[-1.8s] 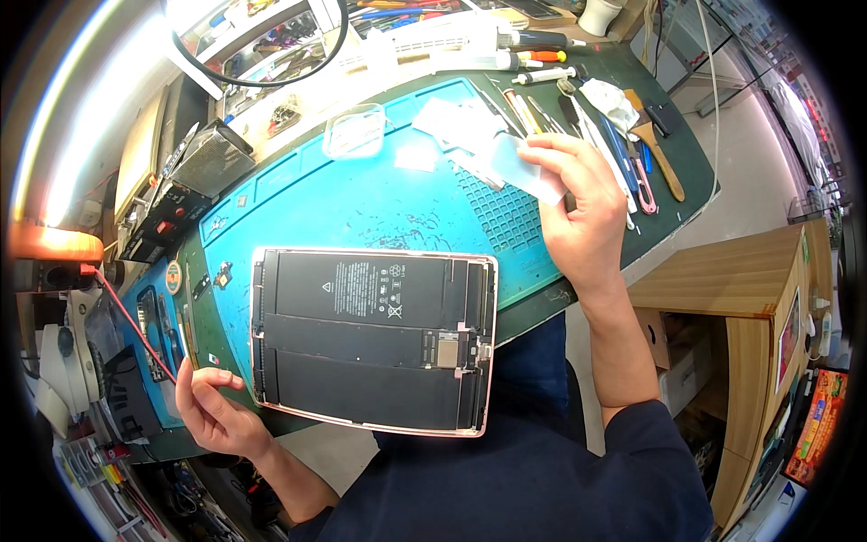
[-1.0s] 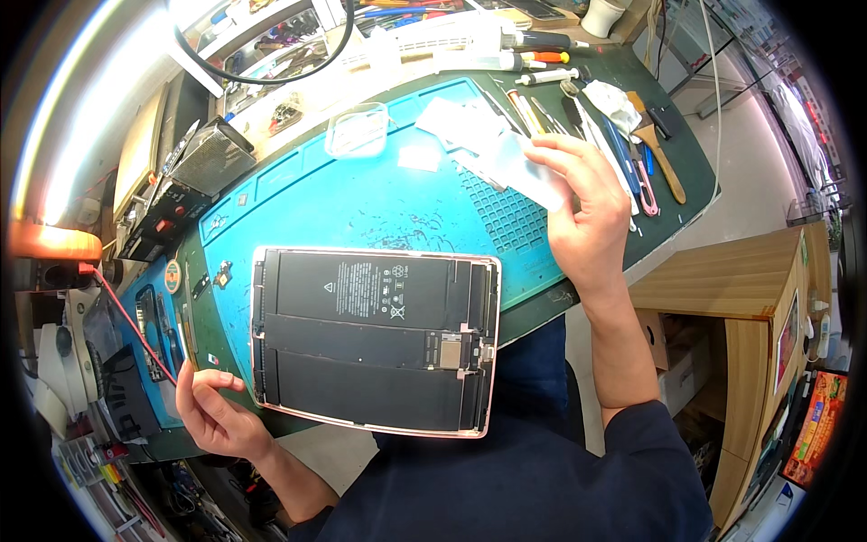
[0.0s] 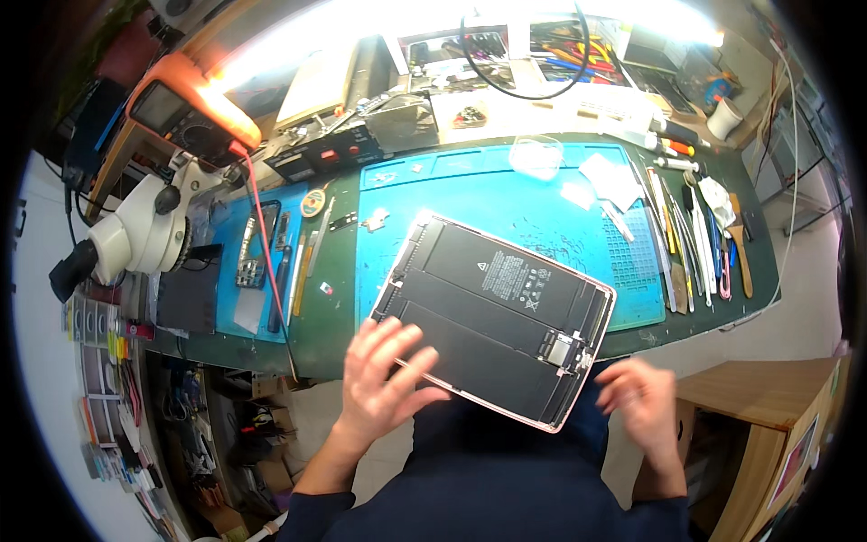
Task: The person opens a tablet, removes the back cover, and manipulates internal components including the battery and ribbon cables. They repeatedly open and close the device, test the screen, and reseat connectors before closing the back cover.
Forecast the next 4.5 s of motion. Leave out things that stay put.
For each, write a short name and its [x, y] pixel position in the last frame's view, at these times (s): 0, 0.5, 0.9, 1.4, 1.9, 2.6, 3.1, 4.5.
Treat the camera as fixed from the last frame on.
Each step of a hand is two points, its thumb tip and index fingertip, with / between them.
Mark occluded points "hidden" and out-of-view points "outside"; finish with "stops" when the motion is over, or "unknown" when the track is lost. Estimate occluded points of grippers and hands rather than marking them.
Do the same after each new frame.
opened tablet with exposed battery: [488, 318] [481, 312] [484, 279] [493, 271] [495, 276] [497, 272] [496, 276] [486, 281]
precision screwdriver: hidden hidden hidden hidden hidden [595, 177] [659, 156] [551, 227]
left hand: [445, 388]/[431, 347] [386, 377]/[352, 339] [387, 370]/[368, 345] [382, 355]/[366, 333] [321, 265]/[316, 239] [453, 206]/[436, 206] [451, 205]/[437, 208] [413, 182]/[416, 167]
right hand: [616, 377]/[604, 382] [567, 395]/[556, 377] [607, 322]/[607, 298] [691, 228]/[691, 219] [650, 189]/[660, 193] [591, 200]/[601, 198] [645, 177]/[656, 178] [549, 233]/[543, 190]

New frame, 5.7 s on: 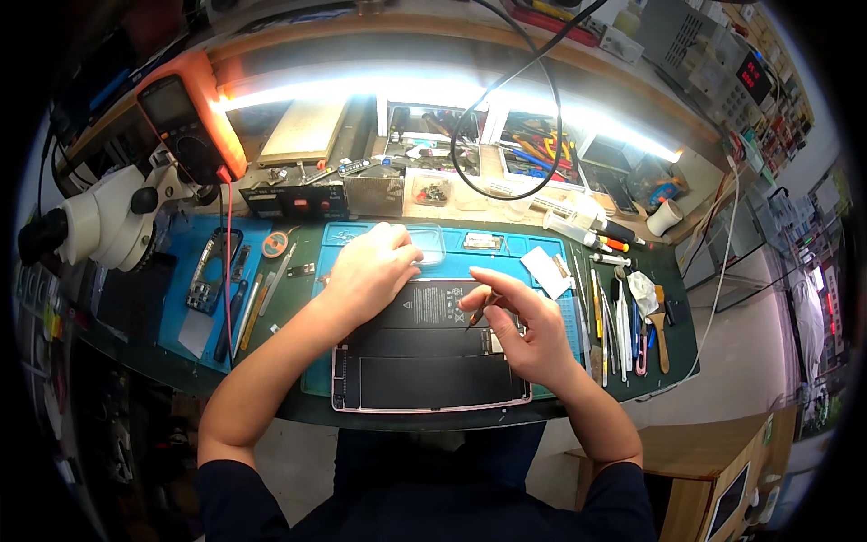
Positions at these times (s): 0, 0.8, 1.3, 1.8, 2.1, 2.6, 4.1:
precision screwdriver: [485, 306] [479, 299] [492, 300] [457, 309] [455, 309] [445, 313] [443, 303]
left hand: [413, 273]/[414, 260] [469, 323]/[490, 273] [462, 326]/[456, 312] [418, 250]/[421, 246] [415, 248]/[420, 243] [433, 322]/[459, 285] [435, 315]/[441, 279]
right hand: [475, 318]/[473, 278] [480, 316]/[472, 268] [495, 300]/[495, 253] [465, 314]/[455, 269] [461, 315]/[450, 270] [449, 318]/[433, 284] [450, 297]/[424, 265]

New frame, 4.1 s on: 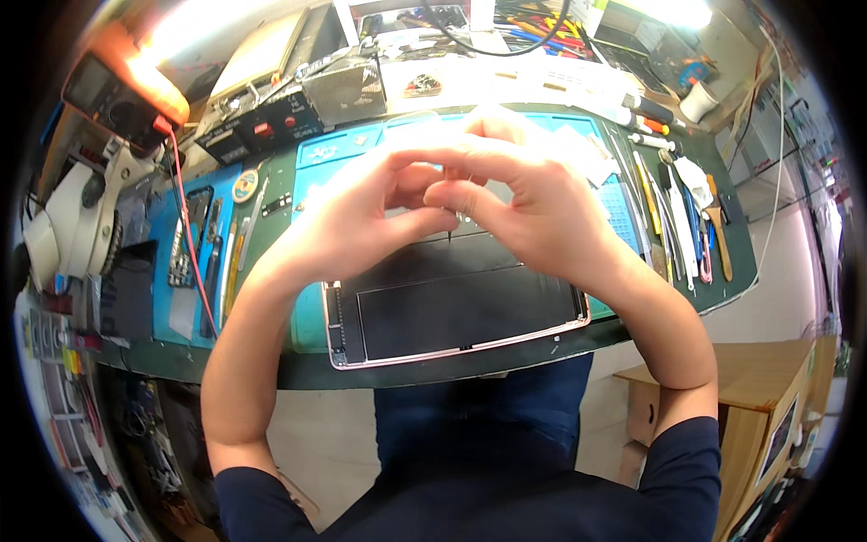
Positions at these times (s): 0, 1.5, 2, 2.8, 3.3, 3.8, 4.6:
precision screwdriver: [450, 203] [446, 202] [451, 195] [480, 168] [423, 208] [402, 211] [409, 198]
left hand: [444, 223]/[445, 176] [441, 235]/[440, 195] [464, 238]/[452, 198] [412, 163]/[416, 151] [388, 192]/[395, 182] [395, 246]/[403, 223] [418, 236]/[416, 186]
right hand: [457, 190]/[409, 150] [454, 207]/[401, 158] [464, 204]/[417, 150] [487, 159]/[464, 82] [440, 215]/[396, 148] [408, 211]/[360, 163] [409, 206]/[349, 154]

